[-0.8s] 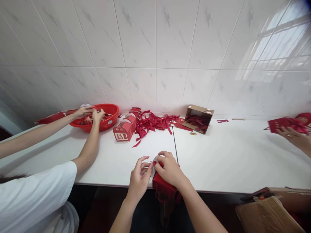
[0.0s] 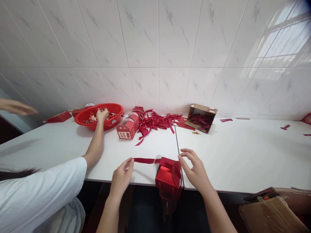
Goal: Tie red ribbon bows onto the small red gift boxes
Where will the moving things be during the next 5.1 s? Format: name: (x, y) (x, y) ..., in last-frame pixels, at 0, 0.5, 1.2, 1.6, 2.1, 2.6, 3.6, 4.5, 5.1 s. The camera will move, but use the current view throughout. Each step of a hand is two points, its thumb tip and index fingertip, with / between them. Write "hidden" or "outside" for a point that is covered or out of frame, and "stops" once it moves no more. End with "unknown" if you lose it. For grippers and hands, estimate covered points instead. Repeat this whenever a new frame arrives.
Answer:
red satin ribbon: (152, 161) (169, 168) (167, 167) (170, 165) (174, 166) (174, 166) (175, 161) stops
left hand: (133, 161)/(133, 159) (159, 162)/(158, 156) (156, 163)/(148, 172) (149, 162)/(147, 162) (155, 175)/(157, 182) (146, 171)/(146, 170) (147, 134)/(145, 133) (157, 131)/(154, 127) (158, 129)/(157, 126)
right hand: (180, 158)/(179, 159) (181, 173)/(178, 170) (184, 164)/(192, 172) (195, 162)/(198, 162) (180, 177)/(175, 175) (189, 168)/(189, 168) (193, 137)/(190, 133) (188, 126)/(185, 129) (192, 124)/(188, 124)

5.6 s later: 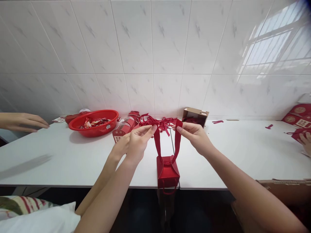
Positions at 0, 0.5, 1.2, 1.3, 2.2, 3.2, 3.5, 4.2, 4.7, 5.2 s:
small red gift box: (168, 172) (168, 172) (168, 172) (168, 172) (168, 172) (169, 173) (169, 172) (171, 172) (171, 172) (175, 170)
red satin ribbon: (173, 158) (173, 158) (168, 143) (167, 145) (167, 160) (168, 165) (168, 166) (169, 165) (170, 164) (176, 162)
left hand: (151, 128)/(149, 127) (161, 124)/(160, 131) (167, 145)/(168, 134) (163, 143)/(164, 134) (127, 161)/(127, 157) (161, 165)/(157, 163) (160, 166)/(153, 163) (163, 166)/(159, 161) (162, 166)/(159, 161) (169, 161)/(171, 156)
right hand: (177, 128)/(173, 129) (179, 126)/(176, 131) (171, 138)/(169, 145) (171, 142)/(167, 146) (207, 154)/(205, 157) (175, 162)/(175, 158) (178, 160)/(178, 160) (179, 160)/(183, 168) (183, 158)/(185, 169) (183, 162)/(182, 167)

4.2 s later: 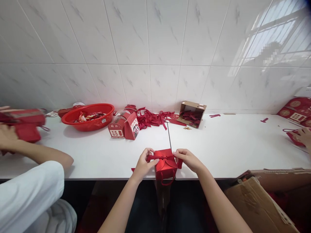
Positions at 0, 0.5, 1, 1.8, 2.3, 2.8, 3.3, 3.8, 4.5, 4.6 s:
red satin ribbon: (165, 157) (166, 157) (171, 155) (165, 156) (165, 153) (164, 154) (162, 155) (169, 145) (164, 153) (164, 154)
left hand: (158, 159)/(154, 153) (157, 159)/(155, 154) (165, 154)/(166, 148) (157, 154)/(153, 154) (166, 152)/(165, 151) (157, 146)/(157, 149) (157, 153)/(153, 161) (167, 134)/(174, 138) (161, 155)/(162, 155) (163, 157)/(162, 155)
right hand: (174, 153)/(178, 160) (178, 151)/(180, 161) (178, 154)/(177, 159) (168, 152)/(166, 155) (167, 154)/(165, 154) (167, 152)/(166, 155) (165, 154)/(163, 156) (163, 155)/(162, 159) (166, 153)/(166, 156) (166, 153)/(168, 150)

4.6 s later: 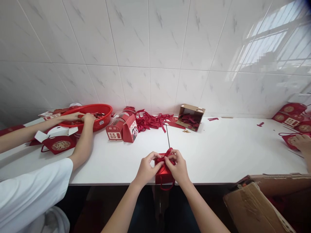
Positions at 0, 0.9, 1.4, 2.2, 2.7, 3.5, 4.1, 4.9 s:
red satin ribbon: (164, 158) (165, 158) (165, 158) (165, 160) (165, 160) (169, 170) (166, 169) (165, 169)
left hand: (163, 162)/(162, 160) (162, 159)/(162, 160) (162, 159)/(160, 153) (163, 161)/(161, 153) (163, 163)/(164, 164) (162, 166)/(163, 168) (161, 163)/(159, 165) (159, 166)/(160, 166)
right hand: (166, 157)/(168, 154) (166, 159)/(164, 162) (166, 159)/(165, 164) (165, 163)/(165, 164) (165, 162)/(163, 162) (174, 168)/(177, 174) (170, 166)/(162, 169) (170, 166)/(160, 173)

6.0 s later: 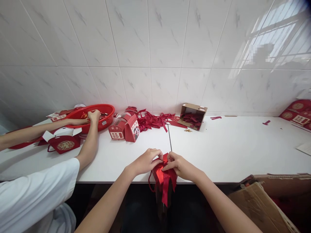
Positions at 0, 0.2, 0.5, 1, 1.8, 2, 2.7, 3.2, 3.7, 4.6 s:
left hand: (161, 160)/(162, 162) (162, 158)/(162, 158) (162, 160)/(163, 160) (163, 165)/(161, 167) (165, 160)/(164, 161) (166, 159)/(164, 161) (167, 164)/(164, 163) (167, 164)/(164, 164) (166, 166)/(165, 165) (161, 158)/(160, 165)
right hand: (171, 165)/(161, 171) (171, 165)/(161, 171) (172, 165)/(161, 171) (173, 165)/(161, 171) (171, 161)/(167, 162) (171, 160)/(168, 160) (173, 156)/(174, 160) (170, 162)/(170, 157) (172, 159)/(168, 157) (173, 165)/(161, 166)

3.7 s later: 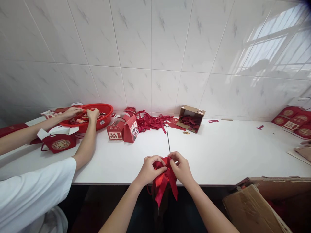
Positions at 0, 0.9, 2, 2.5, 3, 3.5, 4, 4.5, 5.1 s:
left hand: (166, 168)/(164, 167) (161, 159)/(160, 166) (163, 161)/(160, 165) (166, 167)/(165, 166) (166, 167)/(163, 168) (166, 167)/(158, 170) (166, 168)/(160, 171) (161, 155)/(163, 161) (151, 153)/(156, 152)
right hand: (171, 161)/(168, 159) (173, 167)/(161, 168) (173, 164)/(169, 162) (172, 162)/(174, 162) (170, 160)/(174, 164) (176, 162)/(176, 168) (177, 161)/(179, 168) (176, 162)/(176, 167) (183, 187)/(174, 157)

